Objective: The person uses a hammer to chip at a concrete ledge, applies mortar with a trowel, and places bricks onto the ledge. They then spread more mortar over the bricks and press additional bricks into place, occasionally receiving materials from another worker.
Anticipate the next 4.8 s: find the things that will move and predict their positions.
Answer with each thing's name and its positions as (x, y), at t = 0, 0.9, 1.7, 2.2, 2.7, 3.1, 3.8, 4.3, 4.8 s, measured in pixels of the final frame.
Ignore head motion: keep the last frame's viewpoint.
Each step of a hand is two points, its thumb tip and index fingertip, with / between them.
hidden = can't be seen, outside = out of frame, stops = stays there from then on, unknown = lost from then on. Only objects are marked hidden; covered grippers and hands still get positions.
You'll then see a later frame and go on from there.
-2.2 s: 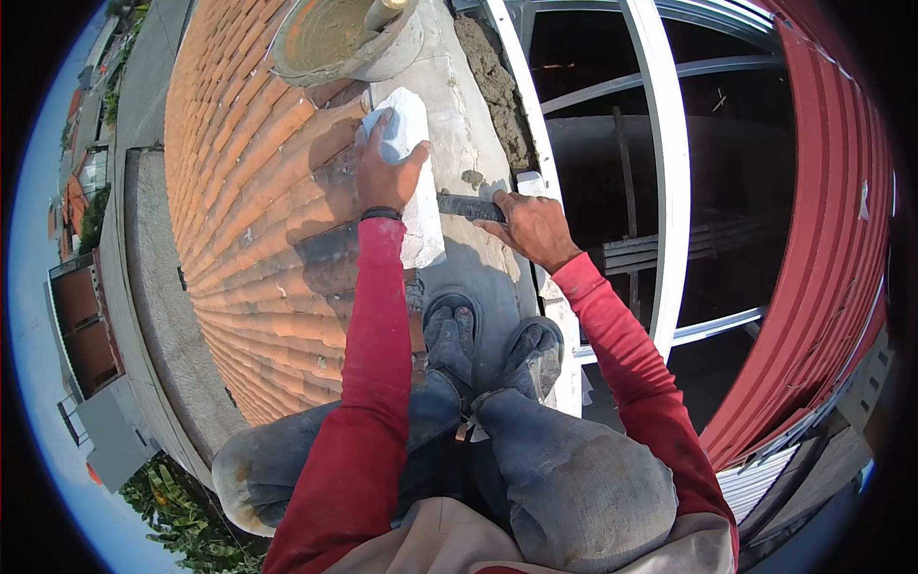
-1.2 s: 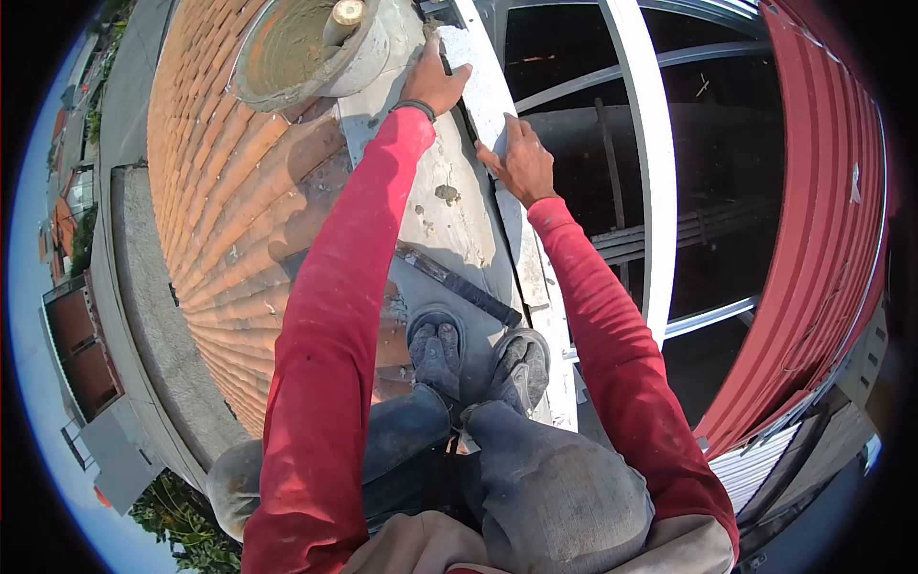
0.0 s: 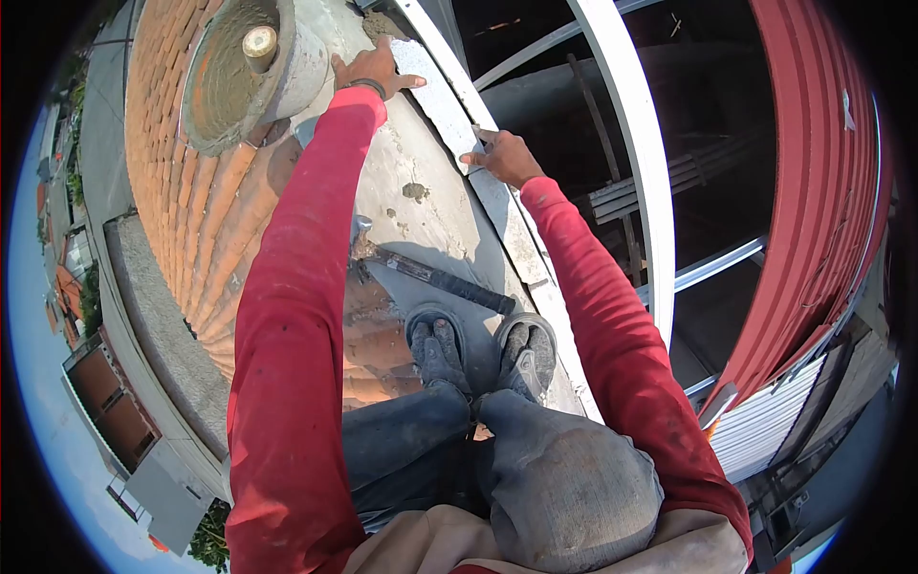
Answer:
long white brick: (438, 105) (436, 105) (449, 110) (462, 113) (464, 115) (448, 105) (449, 115) stops
right hand: (462, 162)/(477, 133) (467, 153)/(480, 130) (463, 150)/(478, 141) (461, 145)/(474, 148) (466, 144)/(478, 138) (463, 148)/(476, 141) (498, 214)/(509, 181) (498, 218)/(509, 183) (484, 144)/(492, 137)

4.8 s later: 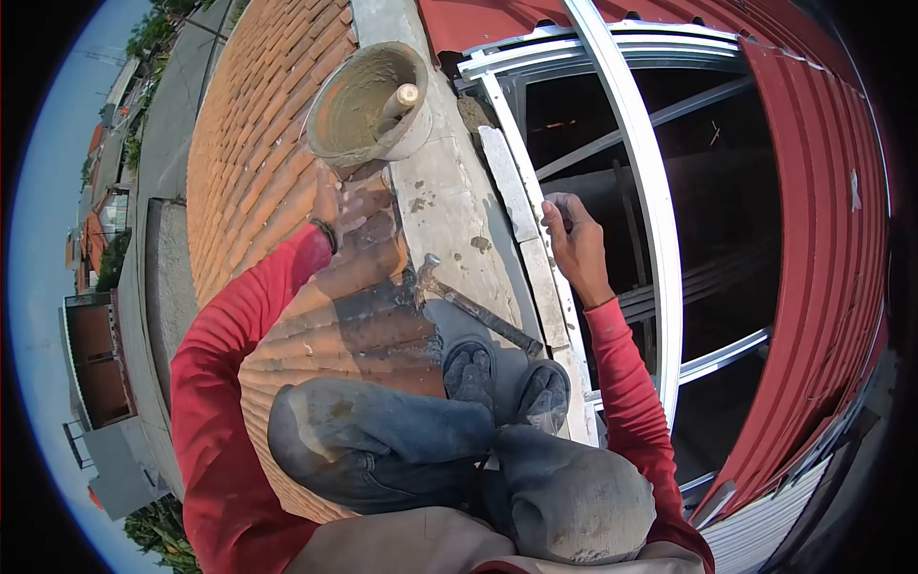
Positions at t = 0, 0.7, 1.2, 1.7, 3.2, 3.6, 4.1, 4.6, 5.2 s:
mortar bucket: (370, 109) (334, 122) (281, 162) (355, 125) outside (703, 564) outside outside outside
wooden-handled trowel: (397, 106) (462, 120) (410, 183) (445, 240) hidden hidden hidden hidden hidden
left hand: (318, 160)/(342, 183) (263, 142)/(277, 133) (257, 196)/(216, 196) (284, 128)/(267, 110) unknown
right hand: (547, 206)/(551, 205) (543, 182)/(528, 210) (435, 221)/(458, 214) (541, 353)/(545, 336) unknown

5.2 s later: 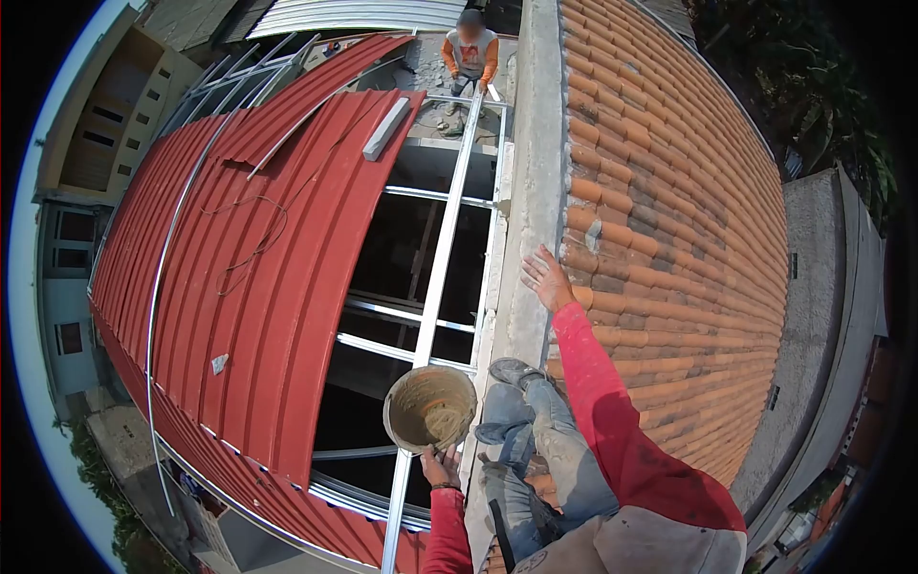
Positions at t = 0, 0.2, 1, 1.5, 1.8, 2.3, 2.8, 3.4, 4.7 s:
mortar bucket: (430, 410) (441, 401) (450, 429) (443, 306) (411, 8) (391, 42) hidden hidden hidden
small white brick piece: hidden hidden (478, 268) (594, 371) (593, 353) (540, 387) (482, 435) (442, 515) (459, 514)
left hand: (428, 446)/(428, 442) (435, 438)/(435, 436) (453, 463)/(453, 464) (436, 337)/(438, 337) (337, 88)/(386, 77) (516, 468)/(491, 477) (505, 536)/(514, 527) (496, 505)/(501, 505) (471, 516)/(473, 523)
right hand: (543, 248)/(535, 250) (547, 244)/(537, 245) (493, 243)/(474, 248) (612, 353)/(594, 356) (613, 336)/(591, 339) (541, 359)/(529, 370) (453, 421)/(465, 431) (437, 515)/(433, 508) (463, 516)/(454, 518)

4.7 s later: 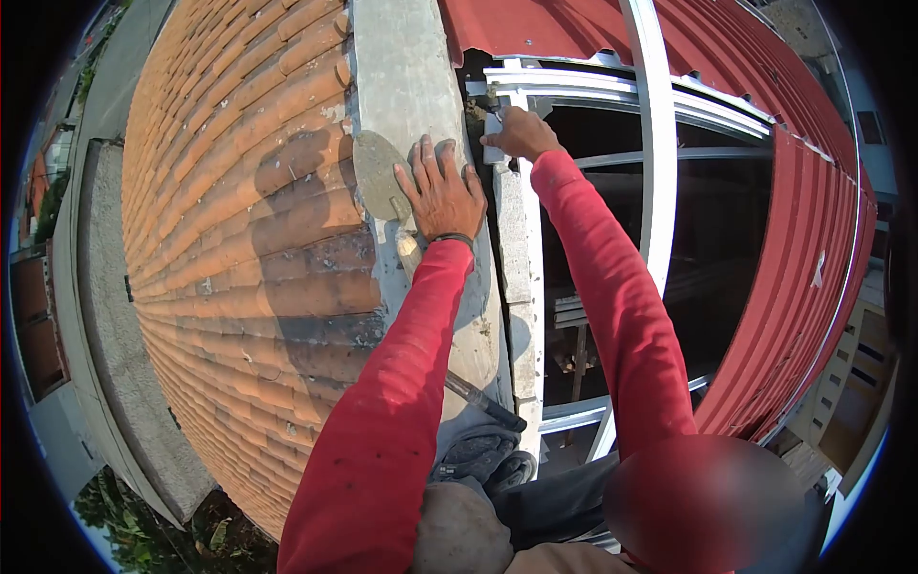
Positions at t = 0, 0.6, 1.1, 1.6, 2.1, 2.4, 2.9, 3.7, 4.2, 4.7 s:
left hand: (467, 171)/(448, 145) (467, 167)/(449, 142) (466, 167)/(450, 139) (467, 167)/(449, 142) (468, 168)/(450, 141) (466, 171)/(450, 143) (468, 168)/(451, 141) (451, 160)/(430, 137) (475, 168)/(458, 143) (471, 168)/(457, 144)
right hand: (482, 142)/(502, 118) (487, 144)/(505, 130) (477, 146)/(491, 134) (488, 147)/(501, 127) (484, 137)/(498, 114) (480, 141)/(492, 126) (485, 146)/(491, 136) (473, 141)/(479, 135) (486, 139)/(506, 132) (607, 210)/(604, 205)

